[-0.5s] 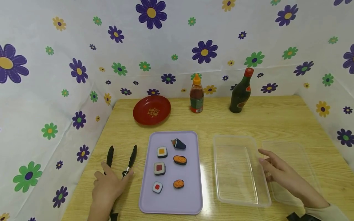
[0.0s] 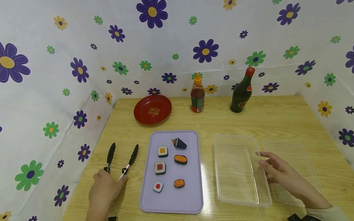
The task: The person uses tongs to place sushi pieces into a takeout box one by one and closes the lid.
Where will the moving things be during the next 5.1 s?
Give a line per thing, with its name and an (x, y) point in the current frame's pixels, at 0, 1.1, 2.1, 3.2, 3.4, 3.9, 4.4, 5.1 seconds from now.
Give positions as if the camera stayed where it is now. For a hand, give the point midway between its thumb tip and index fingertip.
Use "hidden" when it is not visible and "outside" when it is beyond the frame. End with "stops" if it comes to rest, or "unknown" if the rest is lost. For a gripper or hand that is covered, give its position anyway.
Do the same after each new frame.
black-tipped metal tongs: (118, 168) (125, 188) (132, 194) (149, 168) (162, 154) (205, 139) (224, 142) (228, 145)
small sushi roll with bright red center: (158, 186) (158, 186) (158, 186) (178, 166) (191, 154) (230, 142) (244, 147) (242, 152)
left hand: (119, 173) (123, 189) (130, 195) (146, 168) (158, 154) (198, 138) (217, 140) (222, 144)

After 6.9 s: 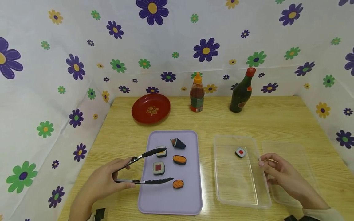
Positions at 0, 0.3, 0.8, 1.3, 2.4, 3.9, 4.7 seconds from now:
black-tipped metal tongs: (141, 170) (136, 175) (135, 175) (138, 175) (203, 156) (230, 163) (210, 157)
square sushi roll with dark red center: (159, 168) (159, 168) (159, 169) (163, 170) (230, 159) (247, 170) (246, 170)
left hand: (137, 169) (135, 175) (133, 174) (136, 174) (196, 156) (224, 162) (202, 157)

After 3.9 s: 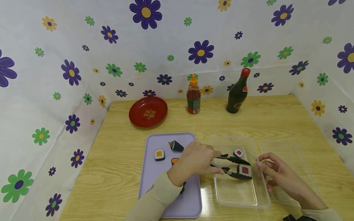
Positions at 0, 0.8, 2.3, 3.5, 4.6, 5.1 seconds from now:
black-tipped metal tongs: (228, 164) (207, 158) (137, 161) (145, 154) (217, 174) (228, 179)
square sushi roll with yellow center: (159, 155) (159, 155) (159, 155) (171, 146) (245, 183) (250, 189)
left hand: (222, 163) (199, 159) (134, 161) (140, 156) (210, 170) (220, 175)

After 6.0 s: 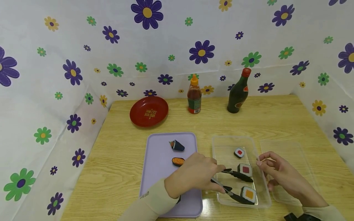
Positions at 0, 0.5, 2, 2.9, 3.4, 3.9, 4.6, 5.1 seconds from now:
black-tipped metal tongs: (231, 182) (222, 171) (155, 190) (156, 185) (170, 162) (197, 146) (218, 145) (221, 148)
small oval orange roe sushi: (179, 188) (179, 188) (179, 188) (177, 184) (191, 163) (216, 149) (230, 148) (228, 151)
left hand: (223, 179) (213, 168) (152, 189) (152, 183) (165, 162) (190, 147) (212, 144) (209, 149)

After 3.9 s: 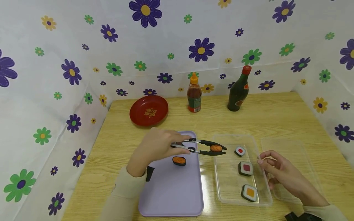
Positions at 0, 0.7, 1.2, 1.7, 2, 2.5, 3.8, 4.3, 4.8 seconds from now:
black-tipped metal tongs: (197, 145) (218, 144) (221, 146) (221, 147) (220, 147) (217, 150) (153, 168) stops
small oval orange roe sushi: (216, 148) (231, 147) (229, 149) (228, 149) (224, 147) stops
left hand: (191, 146) (212, 143) (209, 148) (209, 149) (211, 147) (209, 148) (150, 168) stops

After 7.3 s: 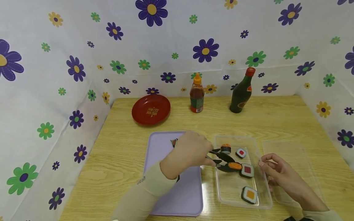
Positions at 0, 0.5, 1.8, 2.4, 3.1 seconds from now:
black-tipped metal tongs: (220, 158) (220, 158) (160, 151) stops
dark cone-shaped sushi hand roll: (174, 142) (174, 142) (174, 142) (174, 142) (179, 149)
left hand: (208, 160) (208, 159) (157, 152) (154, 152) (154, 153)

